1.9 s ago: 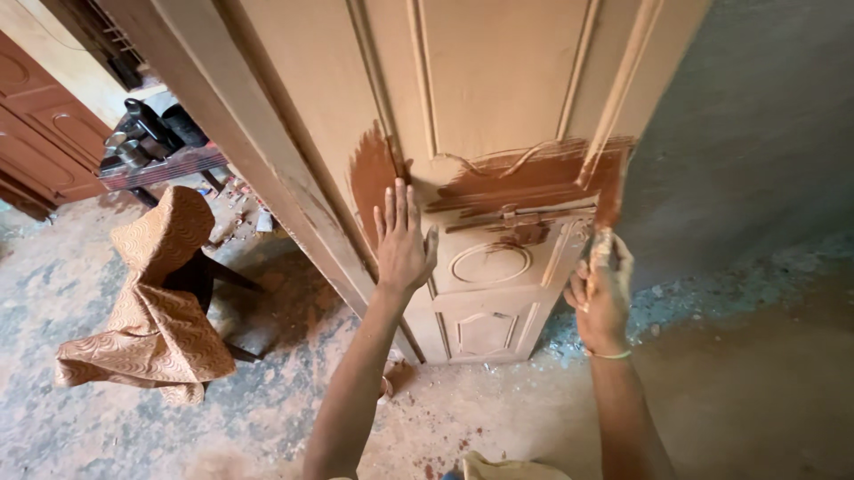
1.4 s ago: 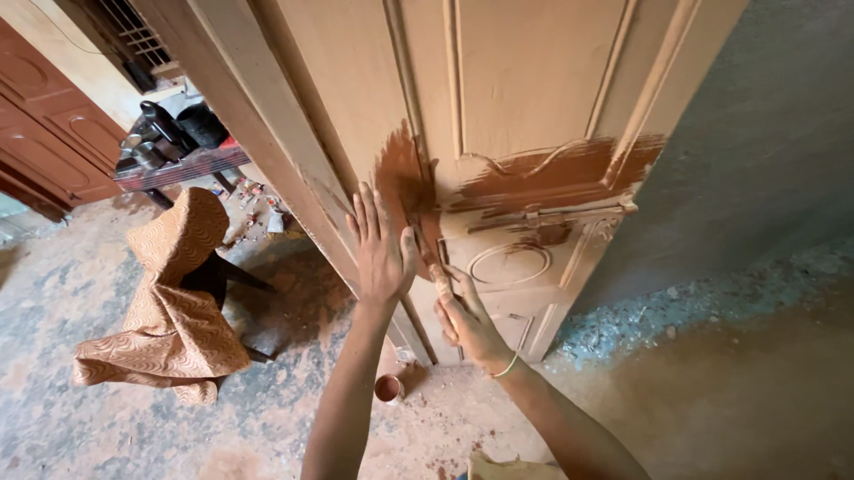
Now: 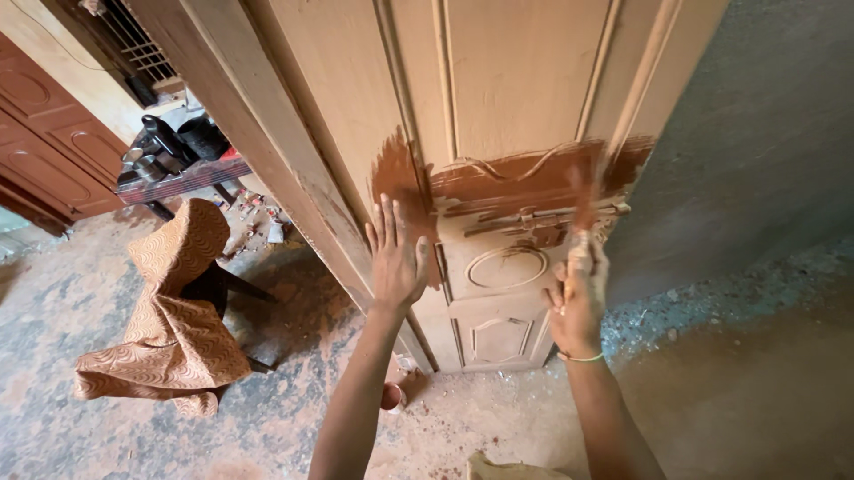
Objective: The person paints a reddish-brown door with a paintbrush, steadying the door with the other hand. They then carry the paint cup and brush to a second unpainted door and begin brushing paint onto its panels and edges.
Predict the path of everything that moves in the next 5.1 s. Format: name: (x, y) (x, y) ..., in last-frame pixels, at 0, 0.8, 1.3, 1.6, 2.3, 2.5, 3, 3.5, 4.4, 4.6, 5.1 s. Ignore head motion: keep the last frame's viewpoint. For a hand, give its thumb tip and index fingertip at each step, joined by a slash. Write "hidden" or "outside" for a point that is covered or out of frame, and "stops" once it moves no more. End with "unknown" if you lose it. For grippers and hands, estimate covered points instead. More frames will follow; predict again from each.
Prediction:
wooden-handled paintbrush: (584, 220) (528, 203) (533, 191) (469, 213) (518, 194) (432, 221) (630, 203) (442, 222) (540, 216) (486, 259) (632, 179)
left hand: (423, 238)/(393, 200) (429, 240)/(399, 201) (432, 224)/(401, 184) (413, 226)/(381, 190) (432, 219)/(400, 179) (413, 221)/(380, 185) (430, 216)/(397, 176) (421, 224)/(387, 188) (435, 234)/(404, 196) stops
right hand: (562, 259)/(572, 238) (537, 251)/(530, 227) (537, 244)/(538, 220) (509, 255)/(495, 231) (526, 241)/(523, 217) (487, 260)/(472, 240) (591, 234)/(601, 214) (492, 265)/(478, 240) (554, 262)/(541, 242) (522, 281)/(506, 269) (610, 247)/(602, 221)

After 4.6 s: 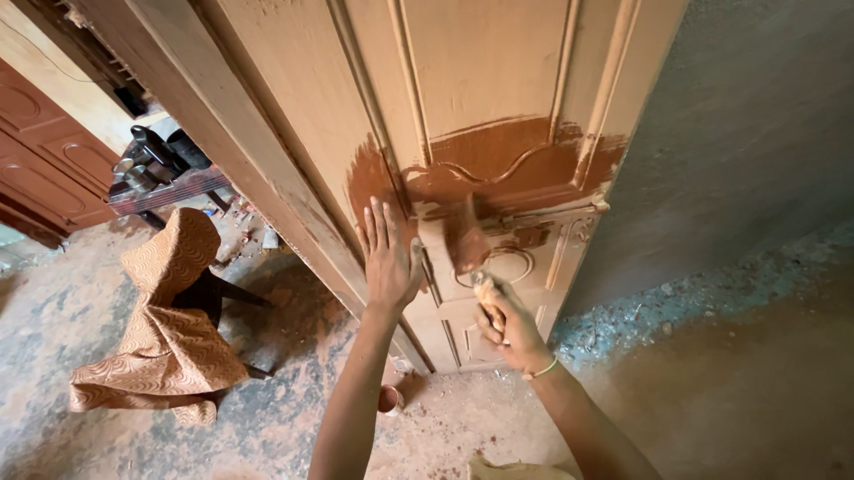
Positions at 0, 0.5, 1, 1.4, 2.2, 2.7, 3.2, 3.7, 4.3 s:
wooden-handled paintbrush: (471, 260) (608, 177) (441, 273) (448, 200) (451, 293) (517, 230) (440, 271) (635, 235) (606, 216)
left hand: (415, 240)/(382, 204) (418, 239)/(387, 202) (403, 246)/(369, 210) (393, 249)/(360, 215) (407, 245)/(377, 208) (409, 251)/(381, 213) (395, 248)/(362, 213) (438, 241)/(411, 206) (427, 245)/(397, 211)
right hand: (506, 281)/(491, 269) (588, 246)/(581, 220) (463, 294)/(457, 278) (467, 251)/(457, 224) (466, 305)/(462, 289) (503, 283)/(508, 255) (477, 296)/(467, 296) (622, 267)/(607, 264) (615, 251)/(603, 250)

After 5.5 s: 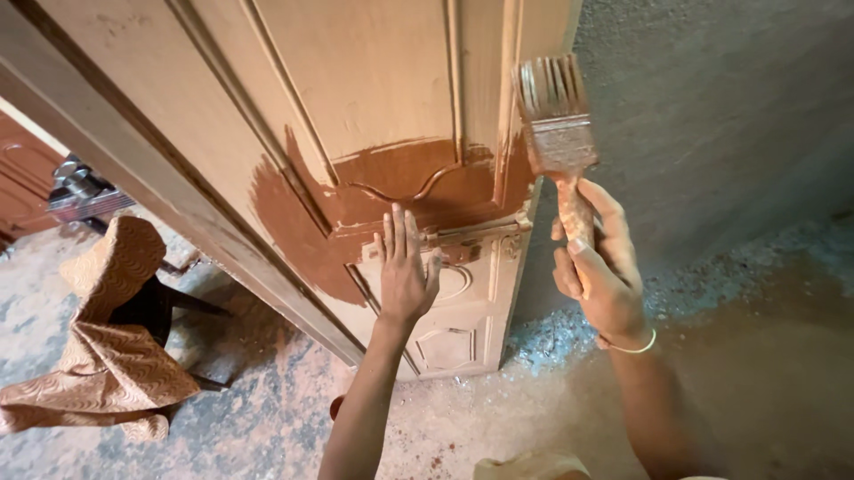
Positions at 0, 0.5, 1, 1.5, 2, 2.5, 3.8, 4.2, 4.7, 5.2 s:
wooden-handled paintbrush: (563, 153) (522, 216) (520, 263) (513, 174) (486, 259) (421, 228) (314, 176) (359, 335) (295, 172) (360, 329)
left hand: (437, 252)/(407, 212) (436, 248)/(405, 212) (433, 261)/(400, 228) (426, 248)/(390, 212) (377, 237)/(340, 196) (326, 233)/(288, 193) (300, 254)/(275, 217) (301, 257)/(277, 219) stops
right hand: (563, 254)/(567, 203) (534, 277)/(534, 239) (535, 301)/(533, 266) (525, 266)/(526, 226) (482, 307)/(495, 268) (420, 300)/(431, 262) (329, 283)/(329, 233) (365, 331)/(370, 311) (322, 266)/(323, 211) (370, 321)/(368, 306)

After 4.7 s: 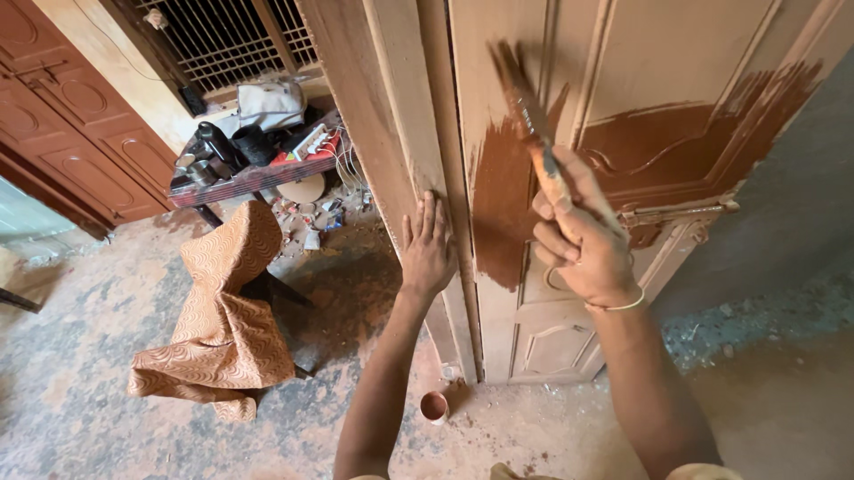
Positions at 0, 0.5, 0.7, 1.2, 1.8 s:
wooden-handled paintbrush: (534, 136) (497, 315) (502, 252) (535, 176) (542, 261)
left hand: (450, 240)/(436, 199) (451, 241)/(437, 201) (453, 238)/(437, 200) (451, 241)/(436, 201) (474, 264)/(449, 230)
right hand: (553, 229)/(547, 178) (511, 308)/(503, 294) (526, 269)/(513, 252) (538, 247)/(539, 211) (543, 313)/(544, 285)

